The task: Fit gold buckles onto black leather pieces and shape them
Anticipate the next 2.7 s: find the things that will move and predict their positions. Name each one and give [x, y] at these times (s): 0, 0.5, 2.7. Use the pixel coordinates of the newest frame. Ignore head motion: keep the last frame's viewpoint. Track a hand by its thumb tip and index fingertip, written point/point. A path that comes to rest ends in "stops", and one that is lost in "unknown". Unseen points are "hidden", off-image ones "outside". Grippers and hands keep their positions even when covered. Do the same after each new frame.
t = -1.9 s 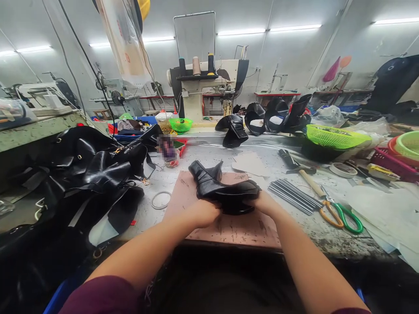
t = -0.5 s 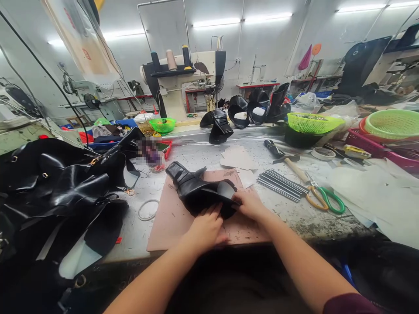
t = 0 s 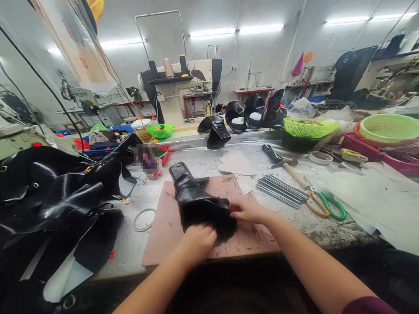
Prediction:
black leather boot upper with gold buckle: [200, 204] [198, 203] [224, 188]
left hand: [212, 237]/[217, 230] [229, 262]/[225, 231] [229, 236]/[225, 216]

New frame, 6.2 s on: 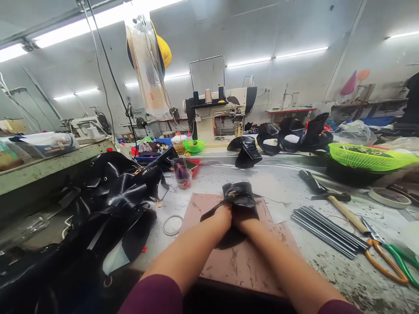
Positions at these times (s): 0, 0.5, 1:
left hand: [241, 219]/[241, 213] [225, 256]/[231, 240] [221, 248]/[224, 238]
right hand: [226, 208]/[224, 196] [234, 263]/[230, 235] [257, 237]/[240, 225]

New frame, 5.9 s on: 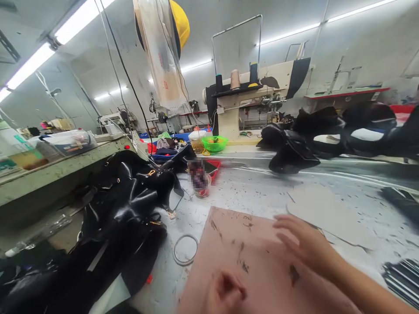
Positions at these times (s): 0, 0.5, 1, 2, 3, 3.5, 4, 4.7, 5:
right hand: [279, 225]/[274, 222] outside outside outside outside/[393, 312] unknown

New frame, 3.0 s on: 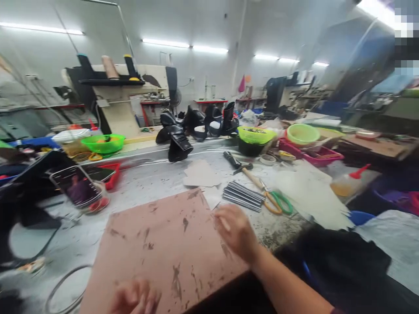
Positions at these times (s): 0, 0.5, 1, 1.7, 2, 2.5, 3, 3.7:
scissors with orange and green handles: [275, 200] hidden hidden outside outside outside outside outside

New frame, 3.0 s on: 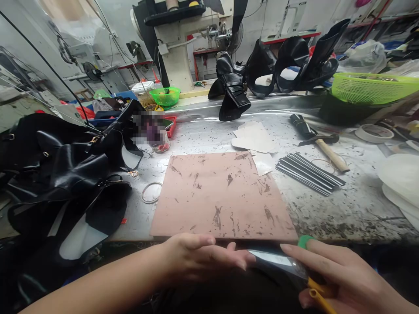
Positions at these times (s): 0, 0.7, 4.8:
black leather boot upper with gold buckle: [72, 169] [72, 169] [232, 186]
scissors with orange and green handles: [302, 272] [299, 279] [391, 199]
left hand: [214, 246]/[234, 251] [211, 243]/[233, 251] [217, 251]/[223, 214]

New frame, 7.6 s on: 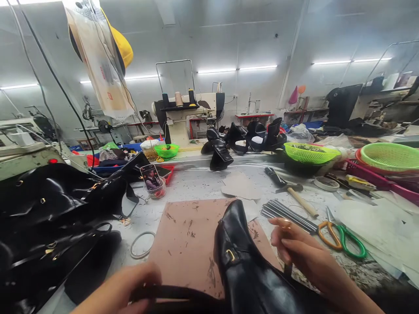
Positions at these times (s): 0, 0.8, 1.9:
black leather boot upper with gold buckle: [245, 262] [232, 280] [243, 288]
left hand: [144, 303]/[156, 299] [228, 294]/[231, 308] [240, 309]/[240, 304]
right hand: [278, 238]/[267, 224] [256, 293]/[246, 283] [248, 270]/[245, 287]

